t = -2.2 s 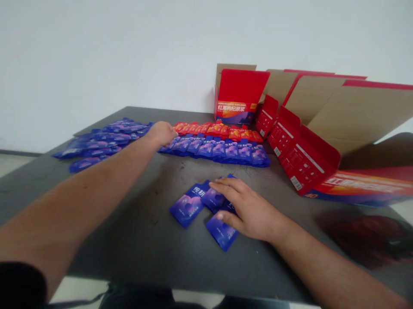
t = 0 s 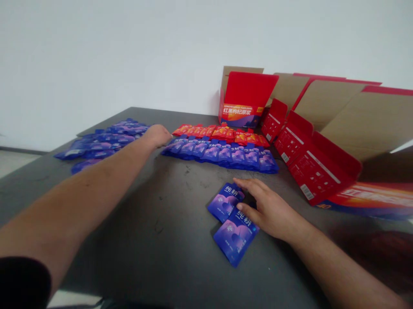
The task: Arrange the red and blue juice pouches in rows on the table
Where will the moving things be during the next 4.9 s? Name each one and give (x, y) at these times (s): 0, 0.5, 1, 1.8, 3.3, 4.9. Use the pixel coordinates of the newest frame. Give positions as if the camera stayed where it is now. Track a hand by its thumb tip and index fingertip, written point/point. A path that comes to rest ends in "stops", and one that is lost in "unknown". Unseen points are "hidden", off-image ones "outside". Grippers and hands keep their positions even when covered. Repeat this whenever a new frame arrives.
blue juice pouch: (225, 202) (233, 200) (228, 202) (268, 154) (269, 161) hidden
blue juice pouch: (236, 235) (236, 235) (236, 235) (236, 235) (239, 232) (270, 159)
left hand: (174, 141)/(170, 141) (236, 209)/(223, 189) (222, 183)/(220, 189) (213, 194)/(211, 191) (230, 255)/(238, 227) (225, 230)/(238, 212)
right hand: (239, 203)/(231, 180) (246, 203)/(242, 191) (249, 195)/(246, 182) (270, 147)/(273, 153) (250, 212)/(247, 198) (261, 149)/(265, 144)

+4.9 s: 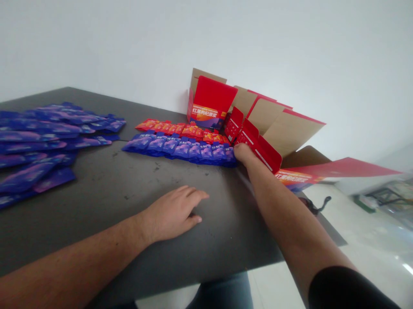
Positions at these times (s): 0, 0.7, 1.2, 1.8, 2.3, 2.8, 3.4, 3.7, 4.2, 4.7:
blue juice pouch: hidden hidden hidden hidden hidden hidden (142, 230) (191, 216) (206, 204) (216, 211)
blue juice pouch: (29, 178) (29, 178) (29, 178) outside outside (8, 237) (122, 244) (178, 229) (195, 214) (195, 214)
blue juice pouch: hidden hidden hidden hidden hidden hidden (143, 179) (177, 179) (181, 181) (182, 181)
left hand: (196, 217)/(207, 200) (117, 181)/(122, 173) (32, 136)/(31, 128) (52, 143)/(43, 133) (54, 155)/(45, 141) unknown
right hand: (224, 147)/(227, 144) (213, 185)/(210, 179) (150, 199)/(144, 184) outside/(5, 168) outside/(13, 186) (20, 246)/(22, 213) (141, 248)/(130, 220) (194, 229)/(179, 209) (213, 198)/(211, 182) (221, 205)/(223, 206)

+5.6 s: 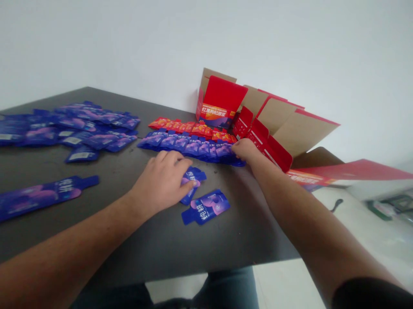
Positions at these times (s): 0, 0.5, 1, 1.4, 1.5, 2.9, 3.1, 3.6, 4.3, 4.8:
blue juice pouch: (192, 178) (180, 181) (178, 183) (186, 173) (202, 158) (217, 150) (220, 152) hidden hidden hidden
blue juice pouch: (188, 196) (188, 196) (188, 196) (188, 196) (188, 196) (188, 196) (188, 196) (188, 181) (195, 142) (196, 145)
blue juice pouch: hidden (162, 190) (162, 190) (162, 190) (162, 190) (178, 180) (176, 183) (175, 184) (183, 182) (183, 182)
right hand: (232, 149)/(231, 151) (214, 179)/(209, 174) (197, 179)/(198, 164) (198, 165)/(196, 164) (209, 144)/(208, 146) (218, 159)/(216, 149) (206, 178)/(204, 169) (199, 166)/(204, 170) (202, 132)/(204, 137) (208, 135)/(208, 136)

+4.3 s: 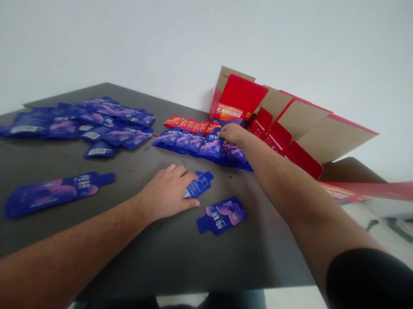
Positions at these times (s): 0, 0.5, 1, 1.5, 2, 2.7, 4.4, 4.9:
blue juice pouch: (224, 215) (224, 215) (224, 215) (224, 215) (224, 215) (224, 215) (191, 136) (193, 139)
blue juice pouch: (197, 185) (198, 185) (192, 181) (200, 169) (202, 138) hidden hidden hidden
left hand: (196, 201)/(196, 178) (194, 197)/(197, 178) (185, 175)/(188, 164) (198, 187)/(206, 189) (195, 183)/(203, 177) (199, 198)/(205, 187) (195, 195)/(193, 189) (196, 197)/(195, 190)
right hand: (217, 134)/(219, 139) (224, 136)/(223, 138) (210, 177)/(207, 175) (200, 165)/(203, 172) (207, 130)/(211, 133) unknown

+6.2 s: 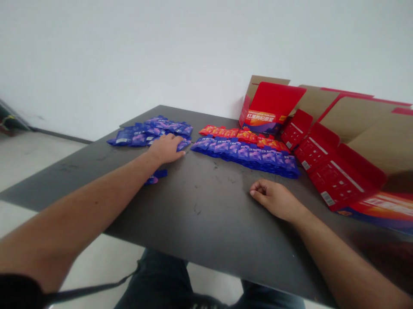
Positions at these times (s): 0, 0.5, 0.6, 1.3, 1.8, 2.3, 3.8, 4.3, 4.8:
blue juice pouch: (181, 144) (183, 146) (182, 149) (216, 182) (219, 175) (230, 173) hidden hidden hidden
blue juice pouch: hidden hidden hidden (207, 200) (210, 196) (222, 196) (228, 186) (241, 159) (253, 149)
left hand: (184, 152)/(182, 139) (181, 153)/(181, 144) (178, 155)/(180, 147) (217, 193)/(216, 173) (216, 185)/(215, 165) (224, 190)/(224, 162) (222, 177)/(219, 171) stops
right hand: (251, 192)/(252, 194) (251, 194)/(249, 193) (251, 194)/(249, 193) (245, 201)/(243, 201) (234, 189)/(235, 180) (237, 174)/(241, 179) (242, 191)/(245, 196) (249, 157)/(253, 160) (252, 143)/(258, 143)

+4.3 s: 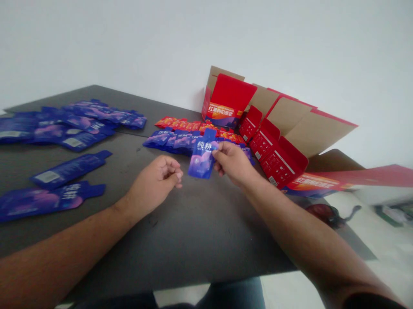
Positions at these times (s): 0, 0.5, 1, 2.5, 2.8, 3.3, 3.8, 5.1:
blue juice pouch: (45, 200) (45, 200) (45, 200) (45, 200) (45, 200) (45, 200) (45, 200) (155, 171)
blue juice pouch: (203, 154) (215, 143) (220, 147) hidden hidden hidden hidden hidden
blue juice pouch: (70, 170) (70, 170) (70, 170) (190, 173) (196, 164) (209, 134) (207, 140) hidden
left hand: (183, 174)/(177, 169) (185, 176)/(180, 169) (179, 173)/(176, 167) (175, 183)/(173, 188) (194, 186)/(191, 189) (184, 183)/(180, 188) (186, 185)/(182, 190) (163, 176)/(161, 170)
right hand: (211, 152)/(214, 154) (214, 136)/(220, 137) (228, 142)/(227, 142) (183, 182)/(185, 183) (187, 165)/(195, 173) (208, 131)/(216, 131) (207, 140)/(210, 138) (187, 177)/(184, 172)

